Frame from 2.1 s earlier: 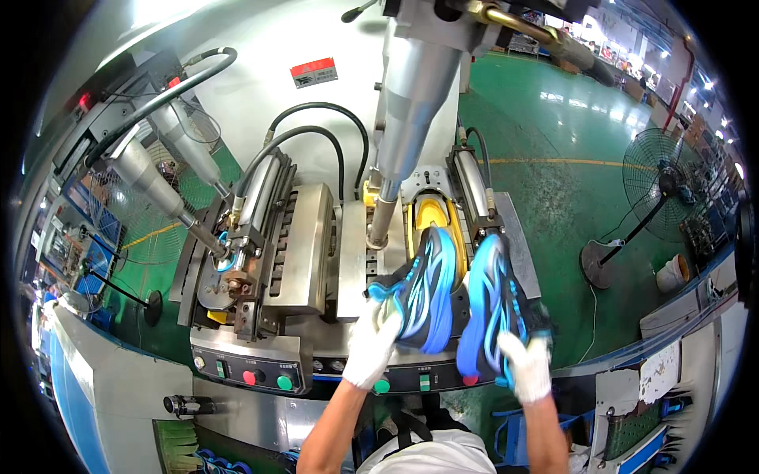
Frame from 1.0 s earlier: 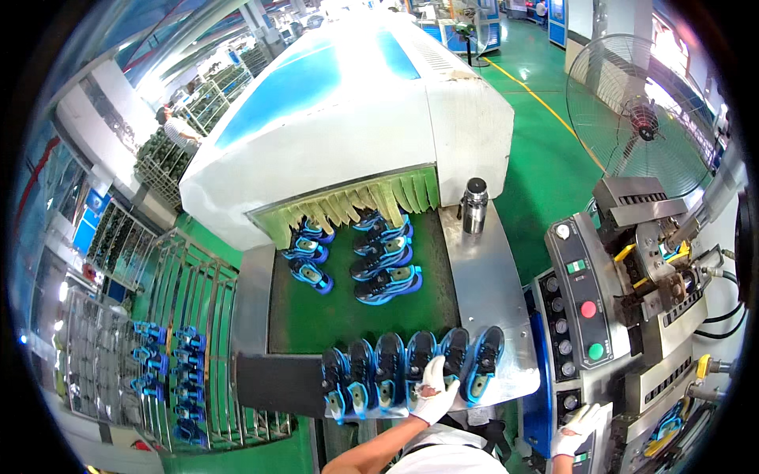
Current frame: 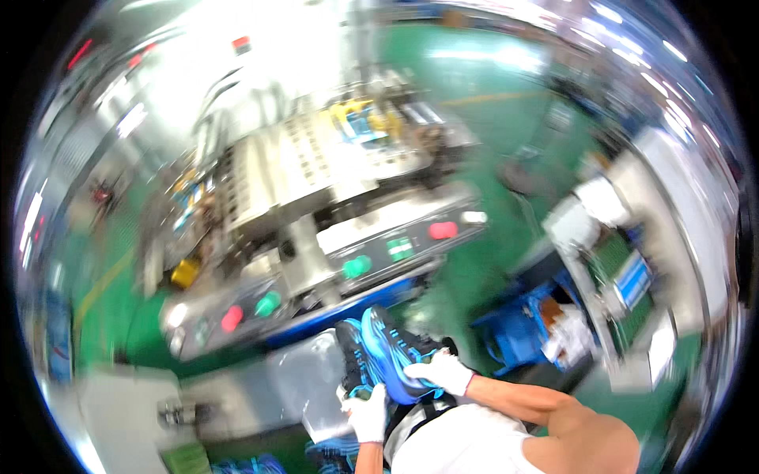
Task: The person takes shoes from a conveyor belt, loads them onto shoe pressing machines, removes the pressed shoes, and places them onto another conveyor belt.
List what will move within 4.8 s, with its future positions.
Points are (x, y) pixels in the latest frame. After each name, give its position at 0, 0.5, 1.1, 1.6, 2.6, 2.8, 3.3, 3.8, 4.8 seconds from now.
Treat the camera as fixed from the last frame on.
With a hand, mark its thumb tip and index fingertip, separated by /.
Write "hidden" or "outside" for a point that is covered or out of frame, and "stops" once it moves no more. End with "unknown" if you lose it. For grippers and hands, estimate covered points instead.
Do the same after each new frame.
black and blue sneaker: (397, 353) (635, 315) hidden hidden hidden hidden hidden hidden hidden
black and blue sneaker: (357, 359) (603, 264) (632, 248) stops
black and blue sneaker: (181, 204) (181, 204) (181, 204) (181, 204) (181, 204) (181, 204) (181, 204) (181, 204) (180, 220)
black and blue sneaker: outside outside outside outside (305, 387) (334, 315) (336, 273) (303, 270) (287, 236)
left hand: (377, 388)/(344, 395) (584, 293)/(572, 260) (585, 291)/(583, 270) outside (273, 385)/(233, 373) (241, 358)/(217, 351) (276, 344)/(253, 335) (223, 322)/(200, 305) (181, 236)/(158, 224)
right hand: (405, 370)/(428, 371) (612, 335)/(609, 342) (639, 270)/(651, 267) (463, 319)/(462, 303) (321, 391)/(311, 372) (355, 326)/(341, 311) (376, 290)/(373, 296) (334, 288)/(319, 271) (315, 263)/(314, 249)

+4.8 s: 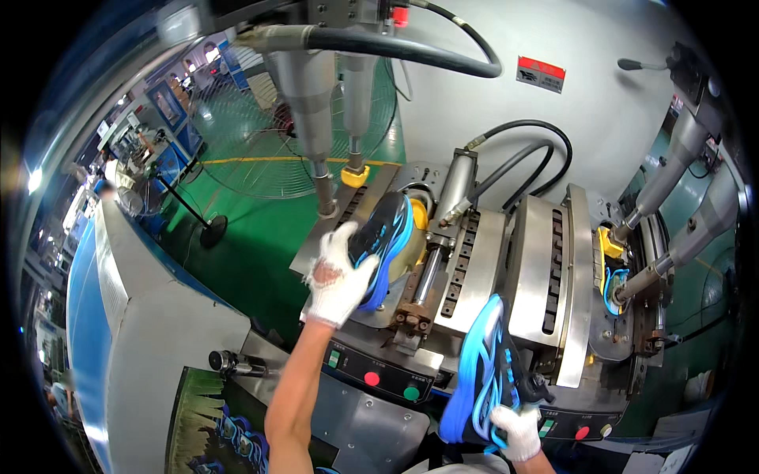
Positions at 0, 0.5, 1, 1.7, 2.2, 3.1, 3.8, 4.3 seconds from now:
black and blue sneaker: (614, 286) (614, 286) (614, 286) (614, 286) (614, 286) (614, 286) (584, 359) (385, 471)
black and blue sneaker: (382, 246) (336, 438) (345, 465) outside outside hidden hidden hidden
black and blue sneaker: (489, 377) (417, 240) (412, 235) (382, 234) stops
black and blue sneaker: outside outside outside outside outside (596, 443) (625, 373) (572, 289)
left hand: (373, 264)/(353, 231) (350, 450)/(329, 443) (364, 470)/(340, 469) outside outside (582, 335)/(571, 307) (535, 374)/(529, 346) (368, 473)/(344, 464)
right hand: (488, 409)/(494, 388) (427, 228)/(429, 225) (392, 226)/(396, 225) (456, 405)/(460, 372) outside/(367, 468) (568, 469)/(571, 454) (607, 395)/(606, 388) (572, 286)/(579, 285)

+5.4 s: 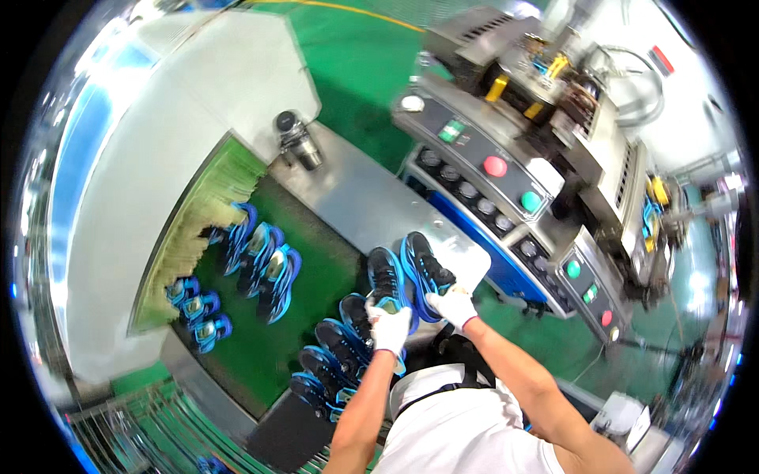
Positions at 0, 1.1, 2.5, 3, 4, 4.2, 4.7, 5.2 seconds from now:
black and blue sneaker: (427, 273) outside hidden outside stops
black and blue sneaker: (387, 288) (591, 449) hidden outside stops
black and blue sneaker: (543, 69) (543, 69) (543, 69) (543, 69) (543, 69) (543, 69) (543, 69) (517, 83)
black and blue sneaker: (277, 284) hidden (307, 287) (513, 305) (574, 274) (581, 263) (607, 238) (591, 252)
left hand: (407, 308)/(371, 300) (594, 462)/(611, 450) (303, 291)/(296, 286) (502, 268)/(525, 232) (453, 247)/(440, 223) (472, 236)/(462, 203) (530, 117)/(530, 89) (521, 86)/(506, 61)
right hand: (428, 297)/(441, 295) outside (435, 330)/(441, 301) (481, 323)/(485, 311) (559, 303)/(548, 286) (567, 296)/(556, 277) (591, 280)/(577, 253) (580, 301)/(580, 296)

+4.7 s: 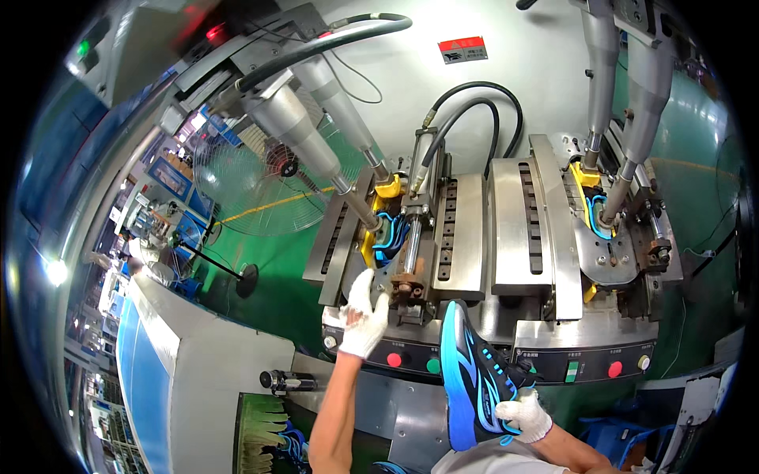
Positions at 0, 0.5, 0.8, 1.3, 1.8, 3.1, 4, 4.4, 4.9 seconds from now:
black and blue sneaker: (389, 235) (384, 239) (379, 230) (383, 429) (406, 465) (400, 464) stops
black and blue sneaker: (596, 213) (596, 213) (596, 213) (596, 213) (596, 213) (596, 213) (596, 213) (578, 232) (488, 412)
black and blue sneaker: (480, 377) (504, 367) (491, 355) (380, 238) (389, 241) (372, 226) stops
black and blue sneaker: outside outside outside outside outside outside (660, 395) (663, 365) (584, 230)
left hand: (382, 297)/(367, 272) (393, 233)/(368, 221) (371, 235)/(343, 222) (393, 440)/(368, 441) (427, 459)/(413, 471) outside (583, 272)/(567, 250) (571, 235)/(552, 229) (450, 431)/(441, 411)
right hand: (495, 409)/(484, 384) (513, 417)/(517, 409) (504, 396)/(512, 376) (389, 235)/(391, 229) (385, 228)/(394, 224) outside/(424, 451) (606, 423)/(604, 434) (618, 413)/(619, 418) (576, 231)/(584, 231)

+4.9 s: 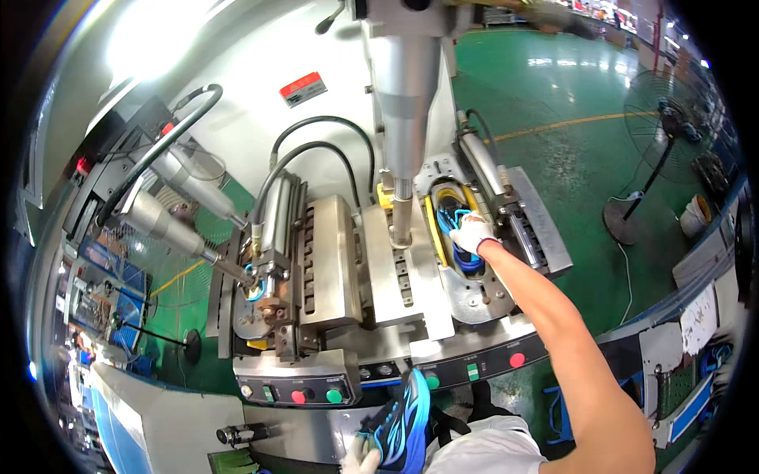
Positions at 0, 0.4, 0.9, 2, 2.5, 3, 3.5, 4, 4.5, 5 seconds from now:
black and blue sneaker: outside outside outside (539, 446) (701, 369) (687, 399) (687, 399) (687, 399) hidden hidden
black and blue sneaker: (400, 427) (373, 455) (376, 455) (565, 456) (684, 433) hidden hidden hidden hidden hidden
black and blue sneaker: outside outside outside outside outside outside outside outside (380, 437) (381, 401)
left hand: (375, 449)/(365, 431) (392, 465)/(366, 472) outside (513, 467)/(494, 441) (684, 390)/(689, 360) (446, 438)/(439, 435) outside outside (316, 437)/(293, 426) (335, 431)/(318, 421)
right hand: (456, 233)/(468, 228) (451, 235)/(465, 231) (442, 395)/(421, 366) outside/(553, 462) unknown

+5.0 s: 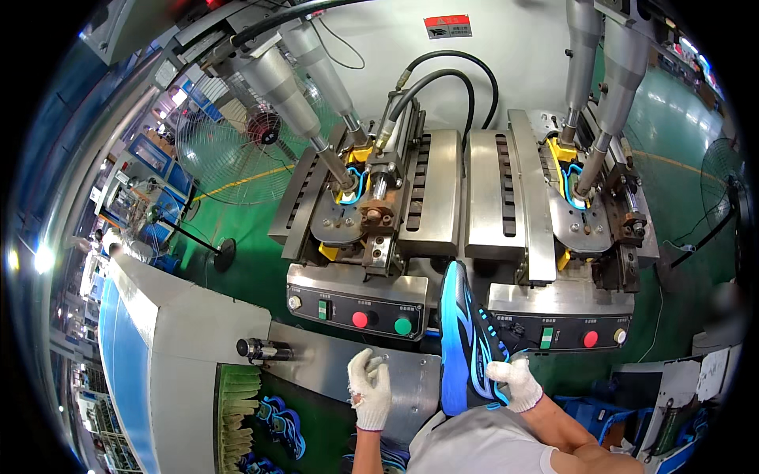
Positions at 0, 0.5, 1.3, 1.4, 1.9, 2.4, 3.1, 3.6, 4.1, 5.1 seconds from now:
black and blue sneaker: (352, 184) (352, 184) (360, 202) (365, 201) (334, 231) (355, 423) (372, 434) (366, 433) (366, 433) hidden
black and blue sneaker: (573, 182) (573, 182) (573, 182) (573, 182) (573, 182) (573, 182) (573, 182) (573, 182) (573, 182) (544, 195)
black and blue sneaker: (472, 341) (451, 361) (470, 322) (482, 321) (429, 276) (376, 218) (357, 203) (357, 203) (357, 203) hidden
black and blue sneaker: outside outside outside outside outside outside outside outside (294, 470) (630, 385)
left hand: (383, 369)/(368, 354) (381, 382)/(366, 368) (358, 216)/(336, 207) (368, 213)/(349, 210) (314, 241)/(309, 242) (360, 439)/(342, 440) (391, 432)/(368, 438) outside (331, 467)/(324, 464) (549, 213)/(533, 199)
right hand: (488, 371)/(476, 350) (470, 386)/(464, 358) (485, 374)/(481, 352) (492, 377)/(496, 355) (453, 305)/(455, 291) (377, 198)/(382, 195) (414, 310)/(396, 284) (461, 368)/(453, 333) (367, 472)/(360, 442) (590, 422)/(590, 423)

